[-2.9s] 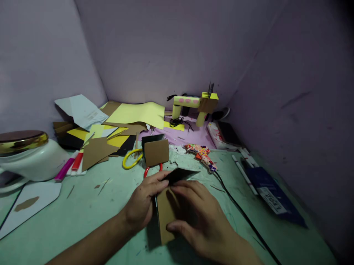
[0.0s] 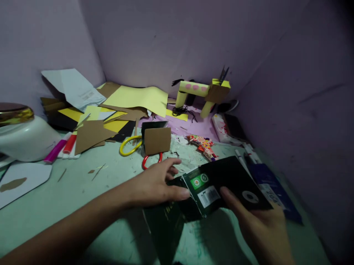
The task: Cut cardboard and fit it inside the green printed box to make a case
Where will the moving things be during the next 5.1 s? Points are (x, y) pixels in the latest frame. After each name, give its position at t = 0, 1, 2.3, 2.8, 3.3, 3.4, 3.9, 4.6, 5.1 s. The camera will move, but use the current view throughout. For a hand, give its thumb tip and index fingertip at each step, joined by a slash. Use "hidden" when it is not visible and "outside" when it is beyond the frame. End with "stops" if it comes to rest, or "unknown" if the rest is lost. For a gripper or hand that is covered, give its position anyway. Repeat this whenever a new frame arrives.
green printed folded cardboard with barcode: (196, 199) (192, 214) outside (192, 232) (193, 231) (192, 231) (192, 231) (190, 228) (186, 173)
left hand: (192, 194)/(183, 163) (176, 197)/(185, 188) (179, 241)/(177, 247) (179, 207)/(175, 210) (180, 209)/(177, 213) (180, 209)/(178, 214) (181, 208)/(178, 213) (185, 201)/(186, 203) (181, 158)/(178, 159)
right hand: (220, 191)/(218, 195) (268, 228)/(240, 198) (199, 248)/(202, 245) (193, 210)/(194, 205) (193, 210)/(194, 205) (193, 210)/(194, 205) (193, 210)/(194, 205) (193, 201)/(194, 199) (268, 181)/(274, 182)

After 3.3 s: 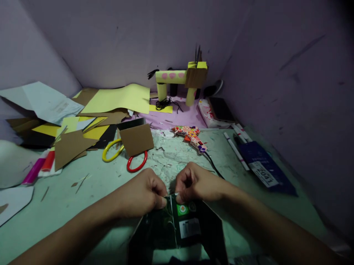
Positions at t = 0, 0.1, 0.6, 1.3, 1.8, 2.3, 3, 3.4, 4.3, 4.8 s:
green printed folded cardboard with barcode: (176, 227) (176, 226) (176, 227) (173, 225) (167, 168) (171, 167) (169, 166) (168, 162) (168, 176) (171, 181)
left hand: (162, 206)/(159, 212) (162, 206)/(160, 212) (163, 205)/(160, 211) (166, 198)/(168, 199) (159, 154)/(159, 155) (163, 164)/(164, 168) (161, 162)/(162, 166) (161, 164)/(162, 168) (160, 162)/(161, 164) (164, 166)/(166, 166)
right hand: (178, 204)/(178, 200) (178, 204)/(179, 200) (178, 204)/(179, 200) (177, 196)/(178, 194) (239, 164)/(242, 165) (164, 187)/(157, 187) (167, 183)/(163, 191) (158, 187)/(157, 190) (180, 167)/(191, 166) (180, 157)/(178, 151)

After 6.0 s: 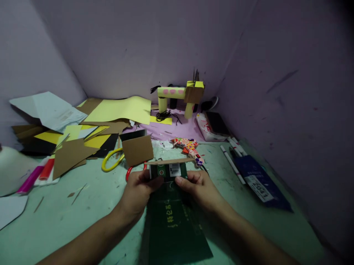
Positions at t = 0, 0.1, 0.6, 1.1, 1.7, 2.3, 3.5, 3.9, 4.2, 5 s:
green printed folded cardboard with barcode: (173, 206) (173, 208) (176, 193) (169, 208) (166, 202) (167, 201) (175, 218) stops
folded brown cardboard with dark inside: (137, 148) (137, 148) (137, 148) (137, 148) (137, 148) (137, 148) (138, 139) hidden (143, 191) (174, 192)
left hand: (168, 179)/(165, 175) (167, 179)/(164, 174) (158, 164)/(158, 178) (154, 182)/(159, 179) (152, 184)/(158, 185) (151, 193)/(166, 195) (123, 151)/(124, 153) (92, 124)/(111, 135) (146, 144)/(162, 131) (155, 226)/(156, 172)
right hand: (173, 177)/(175, 186) (172, 177)/(174, 186) (177, 171)/(188, 183) (188, 179)/(186, 176) (189, 214)/(186, 218) (181, 201)/(185, 210) (202, 175)/(186, 173) unknown

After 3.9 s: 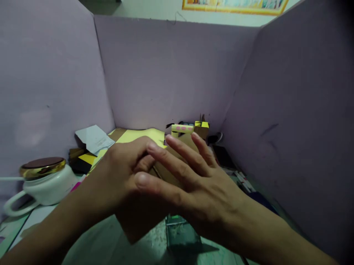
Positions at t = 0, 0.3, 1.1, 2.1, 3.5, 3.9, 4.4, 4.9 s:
green printed folded cardboard with barcode: (184, 234) (184, 234) (184, 234) (184, 234) (197, 236) (196, 232) stops
folded brown cardboard with dark inside: (152, 199) (176, 200) (189, 215) (185, 213) (188, 216) (188, 213) stops
left hand: (157, 161)/(161, 166) (180, 173)/(186, 166) (173, 246)/(173, 196) (173, 232)/(168, 190) (179, 244)/(177, 201) (178, 233)/(177, 200) stops
right hand: (177, 184)/(139, 175) (182, 212)/(181, 154) (218, 260)/(193, 193) (206, 218)/(201, 187) (223, 258)/(196, 208) (206, 238)/(196, 207) (203, 233)/(196, 205) (204, 236)/(196, 205)

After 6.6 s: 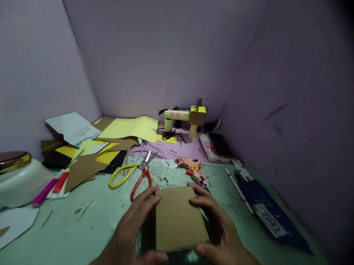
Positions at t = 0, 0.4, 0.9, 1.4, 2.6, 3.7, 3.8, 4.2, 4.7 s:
green printed folded cardboard with barcode: (180, 234) (179, 229) hidden hidden (170, 186) hidden hidden hidden hidden
folded brown cardboard with dark inside: (179, 219) (177, 202) (180, 215) (180, 212) (179, 213) (180, 208) (180, 207) (180, 207) (179, 204)
right hand: (199, 255)/(193, 204) (200, 263)/(201, 247) (190, 232)/(190, 204) (204, 244)/(192, 205) (199, 240)/(189, 203) (202, 244)/(192, 182) (202, 244)/(192, 180) (198, 240)/(192, 182) (198, 241)/(191, 181)

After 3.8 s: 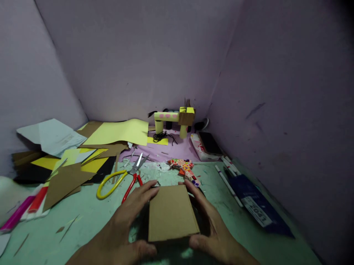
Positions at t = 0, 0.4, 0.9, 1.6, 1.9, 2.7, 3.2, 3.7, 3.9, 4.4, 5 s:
green printed folded cardboard with barcode: hidden hidden hidden (172, 244) (172, 244) (163, 196) (160, 195) (160, 195) (161, 196) hidden hidden
folded brown cardboard with dark inside: (172, 213) (172, 212) (171, 209) (172, 210) (172, 210) (161, 174) (158, 172) (158, 172) (159, 171) (158, 174) (158, 175)
left hand: (152, 242)/(157, 191) (152, 246)/(160, 190) (155, 245)/(159, 193) (151, 245)/(160, 195) (153, 248)/(160, 195) (149, 172)/(152, 169) (147, 169)/(151, 176) (147, 169)/(152, 174) (147, 171)/(150, 168) (147, 182)/(147, 158) (147, 181)/(146, 156)
right hand: (194, 249)/(184, 182) (190, 245)/(183, 185) (191, 246)/(182, 184) (185, 256)/(183, 183) (183, 253)/(183, 184) (170, 160)/(164, 170) (171, 159)/(162, 167) (171, 158)/(161, 167) (172, 159)/(162, 166) (170, 167)/(164, 152) (170, 168)/(164, 153)

